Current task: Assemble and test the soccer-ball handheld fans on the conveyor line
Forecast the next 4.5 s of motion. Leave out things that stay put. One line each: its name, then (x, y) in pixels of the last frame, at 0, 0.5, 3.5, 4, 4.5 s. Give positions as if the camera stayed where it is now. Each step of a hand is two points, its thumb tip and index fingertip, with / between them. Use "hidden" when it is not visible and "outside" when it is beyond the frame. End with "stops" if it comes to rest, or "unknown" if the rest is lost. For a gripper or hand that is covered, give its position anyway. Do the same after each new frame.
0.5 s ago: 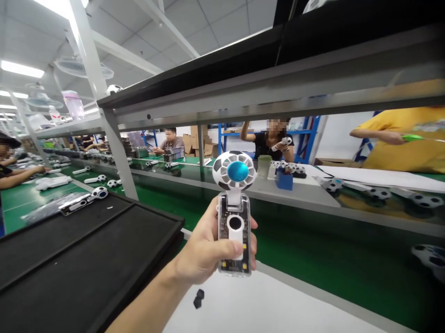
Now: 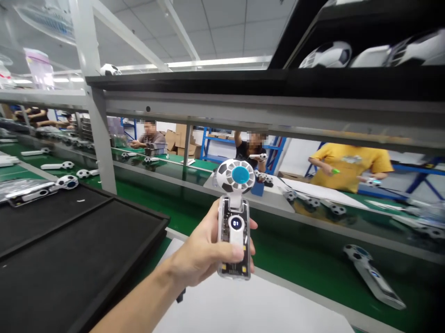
soccer-ball handheld fan: (234, 217) (244, 231) hidden hidden (270, 246)
left hand: (250, 253)/(244, 218) (264, 274)/(260, 236) unknown

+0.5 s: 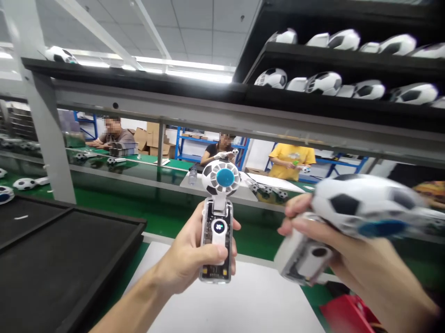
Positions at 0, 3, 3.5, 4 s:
soccer-ball handheld fan: (334, 227) outside stops
soccer-ball handheld fan: (218, 220) hidden hidden (238, 231)
right hand: (292, 217)/(301, 215) outside outside outside

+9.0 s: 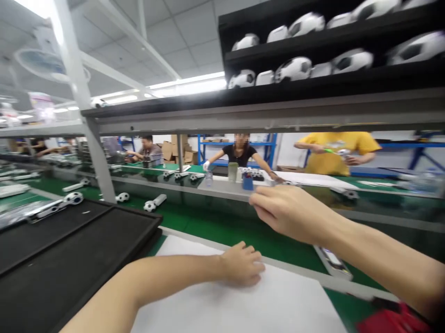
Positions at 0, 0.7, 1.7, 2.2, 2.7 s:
soccer-ball handheld fan: (155, 203) (164, 189) hidden hidden (280, 177)
soccer-ball handheld fan: (118, 198) (118, 198) (158, 199) (176, 199) hidden
left hand: (257, 278)/(256, 269) (167, 203)/(165, 200) unknown
right hand: (259, 209)/(259, 213) (201, 205)/(198, 204) unknown

